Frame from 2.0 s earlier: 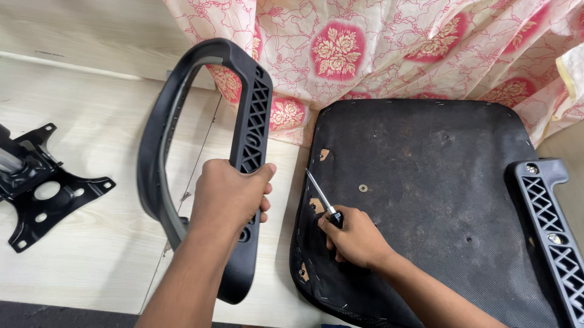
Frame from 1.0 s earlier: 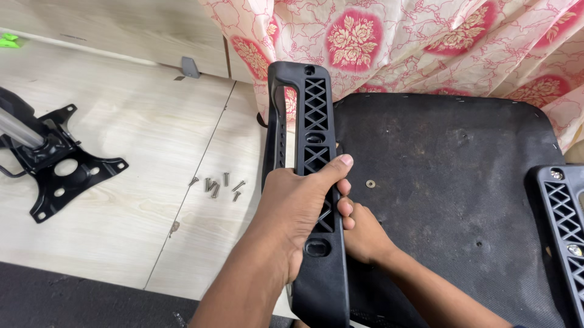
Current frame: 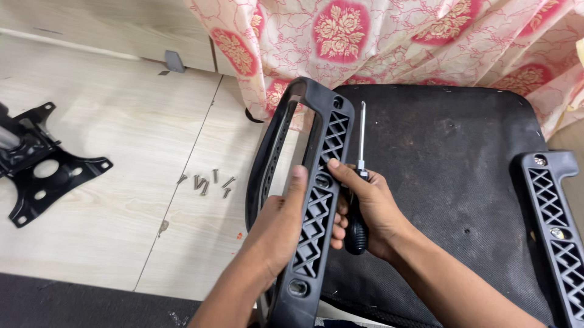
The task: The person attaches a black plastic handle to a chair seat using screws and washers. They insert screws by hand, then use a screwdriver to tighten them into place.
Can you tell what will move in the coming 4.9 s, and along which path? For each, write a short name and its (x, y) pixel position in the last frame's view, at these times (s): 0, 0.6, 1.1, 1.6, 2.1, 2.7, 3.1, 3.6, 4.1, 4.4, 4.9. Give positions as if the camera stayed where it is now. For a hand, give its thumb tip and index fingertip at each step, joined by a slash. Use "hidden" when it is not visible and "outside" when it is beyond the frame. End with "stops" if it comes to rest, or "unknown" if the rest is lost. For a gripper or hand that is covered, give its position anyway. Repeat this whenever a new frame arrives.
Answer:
black plastic armrest handle: (308, 196) (315, 179) (327, 174) (329, 180) (336, 183) (336, 194) (338, 199) (336, 198) (332, 196) (332, 195) (333, 189)
black-handled screwdriver: (360, 175) (360, 161) (369, 159) (369, 166) (379, 152) (379, 166) (371, 143) (344, 136) (329, 148) (320, 164) (315, 160)
black chair seat: (433, 196) (434, 198) (440, 197) (446, 197) stops
left hand: (299, 162)/(338, 216) (316, 199)/(291, 188) (320, 195)/(309, 202) (330, 189)/(324, 189) (338, 179)/(327, 182) (336, 149)/(346, 185) (343, 154)/(332, 178) (338, 152)/(331, 185) (355, 185)/(340, 198) (347, 184)/(331, 166) (313, 193)/(323, 195)
right hand: (334, 163)/(344, 199) (334, 150)/(329, 178) (346, 147)/(336, 172) (347, 157)/(338, 180) (353, 146)/(351, 170) (350, 160)/(361, 186) (345, 165)/(369, 158) (337, 158)/(317, 151) (330, 164)/(331, 162) (318, 179)/(313, 164) (309, 174)/(313, 160)

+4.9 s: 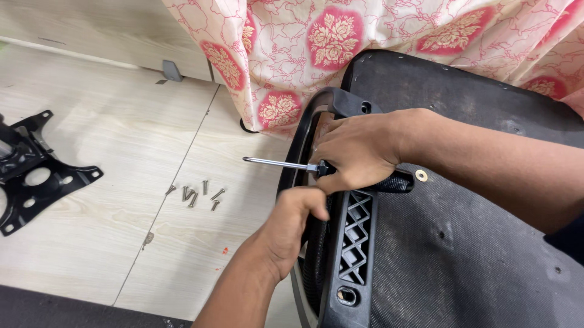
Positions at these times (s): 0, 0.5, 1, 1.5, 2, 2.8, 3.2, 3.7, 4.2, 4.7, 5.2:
pair of long silver screws: (212, 190) (212, 190) (212, 190) (212, 190) (212, 190) (212, 190) (212, 190) (210, 192) (222, 188) (224, 195) hidden
left hand: (324, 208)/(335, 210) (303, 198)/(319, 199) (274, 186)/(281, 182) (197, 205)/(179, 192) (200, 206)/(182, 188) (202, 201)/(195, 204) (208, 190)/(204, 194) (195, 198)/(198, 187) (217, 193)/(220, 187) (213, 199)/(218, 202) (217, 201)/(219, 206)
right hand: (319, 186)/(322, 171) (319, 200)/(339, 184) (322, 193)/(328, 174) (321, 187)/(345, 176) (319, 190)/(339, 178) (322, 186)/(337, 173) (323, 186)/(338, 172) (324, 184)/(339, 171) (321, 185)/(339, 174) stops

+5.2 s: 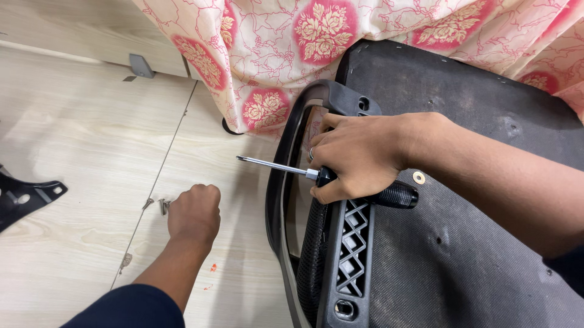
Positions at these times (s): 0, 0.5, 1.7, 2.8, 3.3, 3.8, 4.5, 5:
black plastic armrest handle: (345, 207) (347, 206) (348, 211) (344, 214) (345, 223) (340, 218) (345, 214) (349, 210)
black-handled screwdriver: (325, 177) (327, 175) (329, 177) (328, 183) (330, 187) (331, 187) (345, 181) (496, 136)
pair of long silver screws: hidden hidden (360, 239) (407, 221) (400, 223) stops
left hand: (204, 210)/(206, 215) (210, 201)/(208, 204) (376, 246)/(367, 239) (397, 235)/(399, 224) (298, 215)/(303, 202) (292, 167)/(330, 199) (296, 134)/(327, 141) (362, 159)/(358, 205)
right hand: (317, 194)/(334, 181) (318, 192)/(338, 182) (317, 199)/(314, 181) (324, 203)/(334, 186) (326, 209)/(323, 191) (322, 212)/(314, 188) (340, 202)/(332, 182) (430, 142)/(410, 148)

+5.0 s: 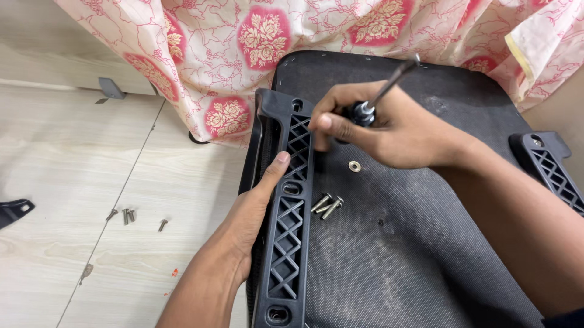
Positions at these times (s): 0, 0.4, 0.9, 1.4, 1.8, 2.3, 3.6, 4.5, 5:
black-handled screwdriver: (364, 113) (382, 121) (367, 140) (357, 144) stops
long silver screw: (324, 209) (324, 209) (324, 209) (324, 209) (326, 210) (342, 171) (295, 109) stops
left hand: (285, 150)/(302, 198) (298, 164)/(306, 195) (298, 162)/(307, 197) (291, 160)/(287, 188) (292, 158)/(297, 184) (292, 160)/(296, 190) (295, 162)/(296, 195) (295, 160)/(295, 194) (297, 161)/(292, 195)
right hand: (318, 125)/(316, 135) (365, 125)/(364, 129) (360, 157)/(362, 126) (347, 205)/(331, 189) (341, 217)/(328, 207) (350, 181)/(335, 170) (299, 111)/(290, 100) (292, 111)/(293, 103) (296, 108)/(295, 100)

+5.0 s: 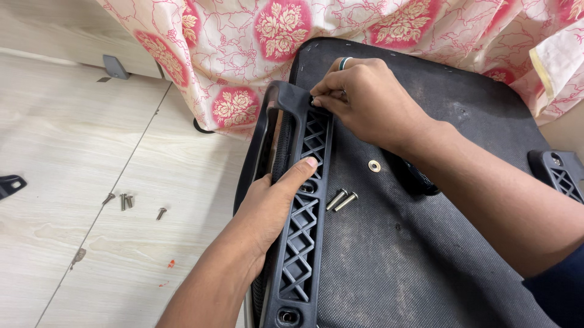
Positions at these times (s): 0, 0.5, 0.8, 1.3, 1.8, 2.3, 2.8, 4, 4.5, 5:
right hand: (316, 100)/(315, 91) (315, 102)/(309, 92) (313, 100)/(316, 93) (313, 103)/(311, 90) (312, 102)/(310, 93) (311, 103)/(314, 95) (314, 107)/(320, 102) (313, 99)/(318, 97) stops

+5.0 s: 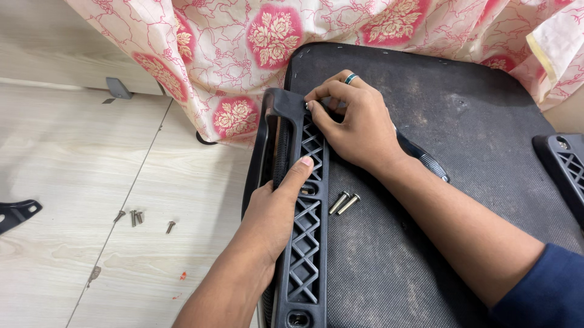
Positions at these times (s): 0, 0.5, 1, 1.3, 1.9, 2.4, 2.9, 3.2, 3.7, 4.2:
left hand: (311, 157)/(306, 190) (316, 158)/(302, 196) (319, 165)/(316, 193) stops

